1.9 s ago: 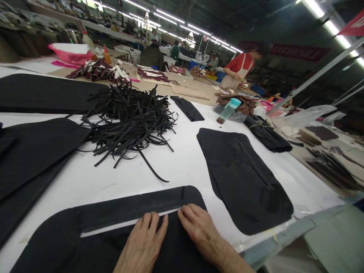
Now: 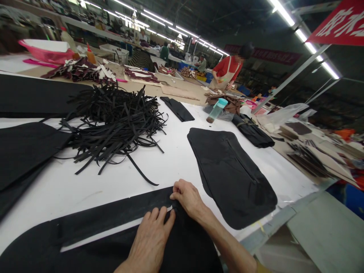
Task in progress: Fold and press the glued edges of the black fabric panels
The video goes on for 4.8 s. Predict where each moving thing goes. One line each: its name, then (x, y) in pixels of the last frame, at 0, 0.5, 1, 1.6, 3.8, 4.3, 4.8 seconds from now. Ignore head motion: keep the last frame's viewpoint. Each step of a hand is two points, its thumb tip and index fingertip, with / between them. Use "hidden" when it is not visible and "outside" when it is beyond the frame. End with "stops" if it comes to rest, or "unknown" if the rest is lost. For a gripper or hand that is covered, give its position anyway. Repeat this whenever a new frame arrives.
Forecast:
black fabric panel with a slit opening: (117, 249) (121, 251) (122, 253) (113, 260) hidden (110, 249) (113, 249)
left hand: (159, 229)/(173, 211) (169, 233)/(177, 223) (130, 244)/(139, 226) outside/(84, 253) unknown
right hand: (174, 194)/(176, 197) (181, 189)/(176, 192) (143, 232)/(135, 231) (152, 233)/(139, 228) unknown

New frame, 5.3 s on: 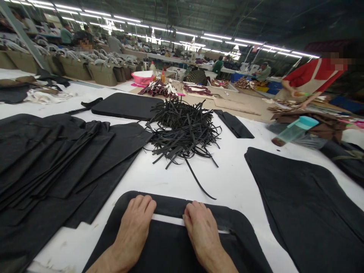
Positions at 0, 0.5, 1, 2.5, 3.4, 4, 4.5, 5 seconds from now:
black fabric panel with a slit opening: (175, 239) (177, 240) (184, 243) (173, 242) (172, 240) (172, 238) stops
left hand: (146, 211)/(154, 210) (149, 228)/(158, 215) (164, 230)/(182, 214) (166, 234)/(178, 219) (175, 235)/(187, 219) (186, 231)/(200, 218) (194, 237)/(201, 221) (203, 236)/(213, 219)
right hand: (190, 214)/(186, 219) (190, 214)/(187, 217) (190, 214)/(187, 218) (210, 223)/(210, 228) (212, 215)/(209, 220) (219, 222)/(215, 220) (221, 221)/(220, 224) (221, 220)/(222, 221)

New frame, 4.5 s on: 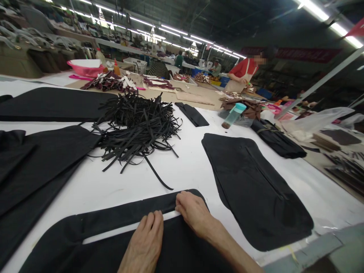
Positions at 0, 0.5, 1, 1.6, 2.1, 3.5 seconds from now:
left hand: (154, 234)/(162, 215) (163, 228)/(172, 209) (166, 226)/(175, 208) (165, 221)/(180, 206) (130, 239)/(143, 220) (79, 263)/(95, 236)
right hand: (179, 207)/(178, 210) (179, 206)/(181, 206) (186, 205)/(186, 205) (185, 205)/(185, 206) (187, 205)/(187, 208) (177, 210)/(178, 214)

